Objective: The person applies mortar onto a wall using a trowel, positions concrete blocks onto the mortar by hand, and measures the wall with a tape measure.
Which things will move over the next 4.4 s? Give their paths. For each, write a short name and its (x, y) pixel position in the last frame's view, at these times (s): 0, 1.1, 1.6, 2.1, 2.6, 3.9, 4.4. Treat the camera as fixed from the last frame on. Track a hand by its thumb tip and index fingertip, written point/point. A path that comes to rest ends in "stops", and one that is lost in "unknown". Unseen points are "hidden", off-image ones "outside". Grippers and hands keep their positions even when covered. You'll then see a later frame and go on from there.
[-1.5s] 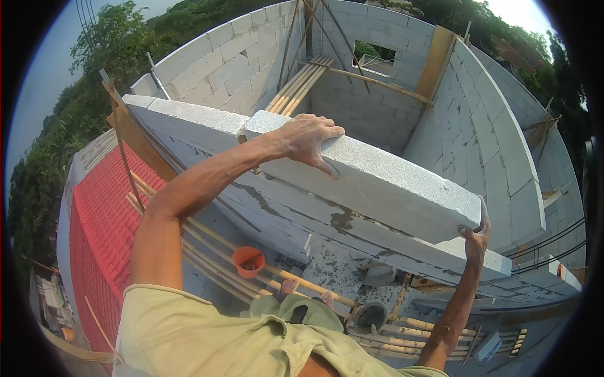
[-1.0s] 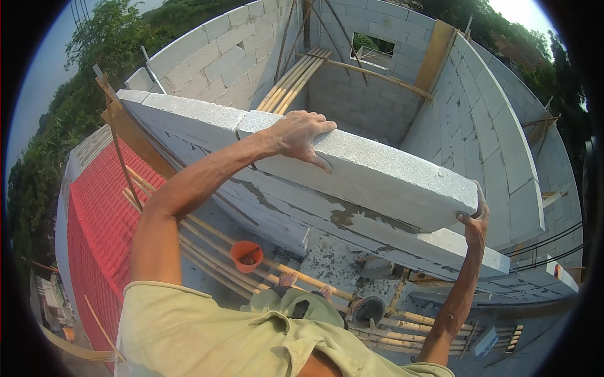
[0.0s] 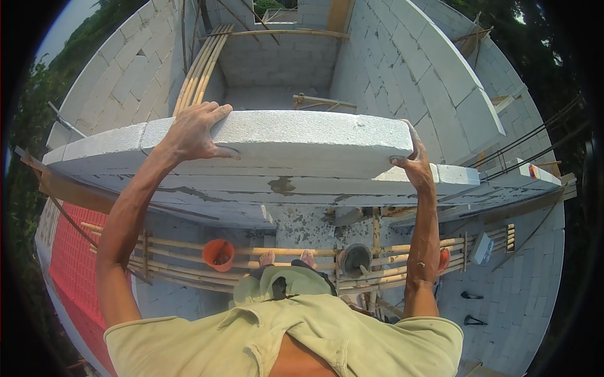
left hand: (235, 156)/(228, 108) (258, 154)/(249, 103) (263, 160)/(250, 112) (253, 157)/(241, 111) (251, 158)/(239, 112) (259, 167)/(243, 120) (255, 167)/(245, 121)
right hand: (392, 160)/(398, 120) (395, 162)/(400, 125) (399, 156)/(402, 130) (455, 135)/(428, 111) (445, 121)/(409, 100) (371, 137)/(371, 95) (372, 145)/(372, 103)

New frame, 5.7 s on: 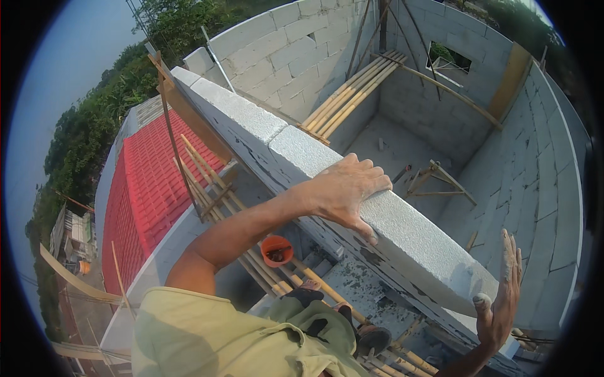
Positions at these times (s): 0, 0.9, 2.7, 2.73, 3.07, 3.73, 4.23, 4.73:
white concrete block: (392, 224) (416, 231) (438, 268) stops
left hand: (367, 241)/(382, 187) (373, 222)/(393, 176) (326, 297)/(322, 295) (329, 299)/(324, 298) (344, 310)/(341, 307) (302, 316)/(295, 315) (309, 306)/(308, 304) (319, 290)/(318, 289)
right hand: (475, 293)/(505, 243) (406, 323)/(434, 319) (346, 367)/(341, 367) (346, 368)/(341, 367) (344, 358)/(342, 360) outside (382, 362)/(376, 364) outside

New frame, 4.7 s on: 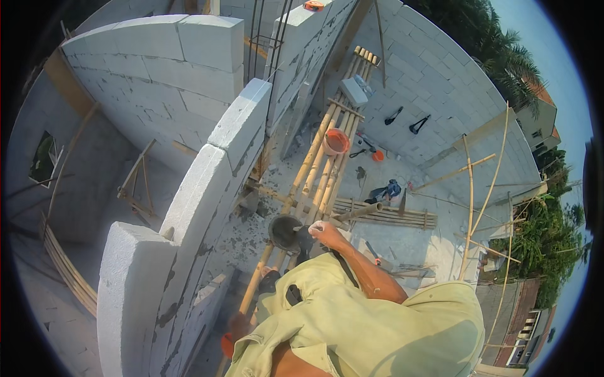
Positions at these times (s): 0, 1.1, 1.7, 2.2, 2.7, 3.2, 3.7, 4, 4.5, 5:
orange tape measure: (313, 6) outside (309, 129) (317, 71) (314, 55) (302, 59) (299, 63) (308, 60) (309, 59) (300, 60)
left hand: (244, 314)/(244, 314) (286, 177)/(278, 175) (305, 135)/(296, 137) (210, 212)/(205, 218) (173, 244)/(176, 245) (165, 259)/(168, 260) (164, 261)/(166, 263) (170, 245)/(173, 246) (160, 241)/(159, 239) (153, 265)/(151, 262)
right hand: (310, 228)/(310, 229) (310, 1)/outside (310, 145)/(297, 129) (312, 82)/(305, 78) (306, 62)/(303, 59) (295, 67)/(294, 64) (291, 70)/(295, 68) (297, 68)/(296, 66) (299, 66)/(297, 62) (292, 65)/(293, 63)

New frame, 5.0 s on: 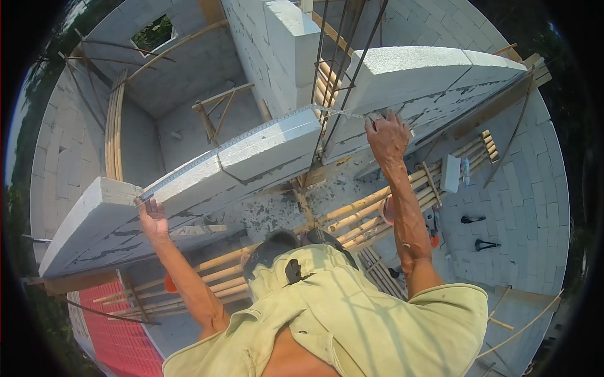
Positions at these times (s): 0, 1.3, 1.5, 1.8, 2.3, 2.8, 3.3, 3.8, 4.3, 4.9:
orange tape measure: (379, 118) (365, 129) (364, 126) (360, 125) (358, 124) (359, 124) (358, 123) (360, 122) (362, 122) (321, 195)
left hand: (138, 199)/(141, 195) (129, 201)/(132, 197) (129, 201)/(132, 196) (127, 203)/(133, 196) (127, 202)/(130, 197) (127, 202)/(131, 198) (126, 202)/(132, 199) (127, 203)/(132, 198) (128, 203)/(133, 198) (247, 209)/(253, 203)
right hand: (369, 118)/(374, 115) (365, 125)/(370, 127) (365, 124)/(369, 125) (362, 122)/(368, 124) (364, 121)/(367, 123) (363, 122)/(368, 123) (362, 121)/(367, 122) (364, 121)/(367, 122) (364, 122)/(367, 122) (313, 201)/(319, 182)

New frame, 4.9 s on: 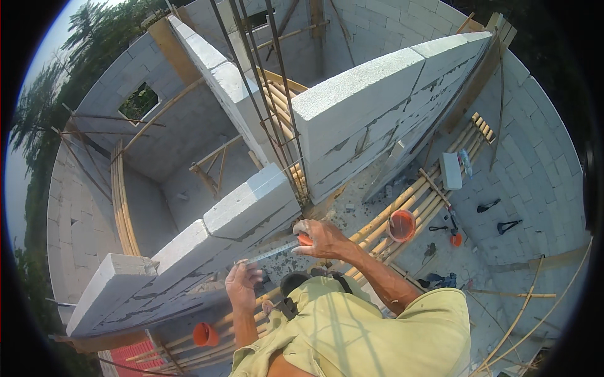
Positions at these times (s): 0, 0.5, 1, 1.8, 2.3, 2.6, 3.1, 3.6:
orange tape measure: (306, 239) (350, 85) (332, 86) stops
left hand: (241, 264)/(245, 258) (259, 295)/(258, 291) (276, 347)/(279, 348) (224, 308)/(227, 308) (259, 322)/(259, 325) (268, 341)/(257, 344) (267, 350)/(258, 351) (263, 357)/(263, 352)
right hand: (297, 248)/(301, 228) (330, 99)/(341, 73) (356, 66)/(358, 45) (288, 316)/(294, 306) (279, 341)/(286, 337) (283, 349)/(288, 348) (278, 359)/(278, 359) (286, 358)/(287, 360)

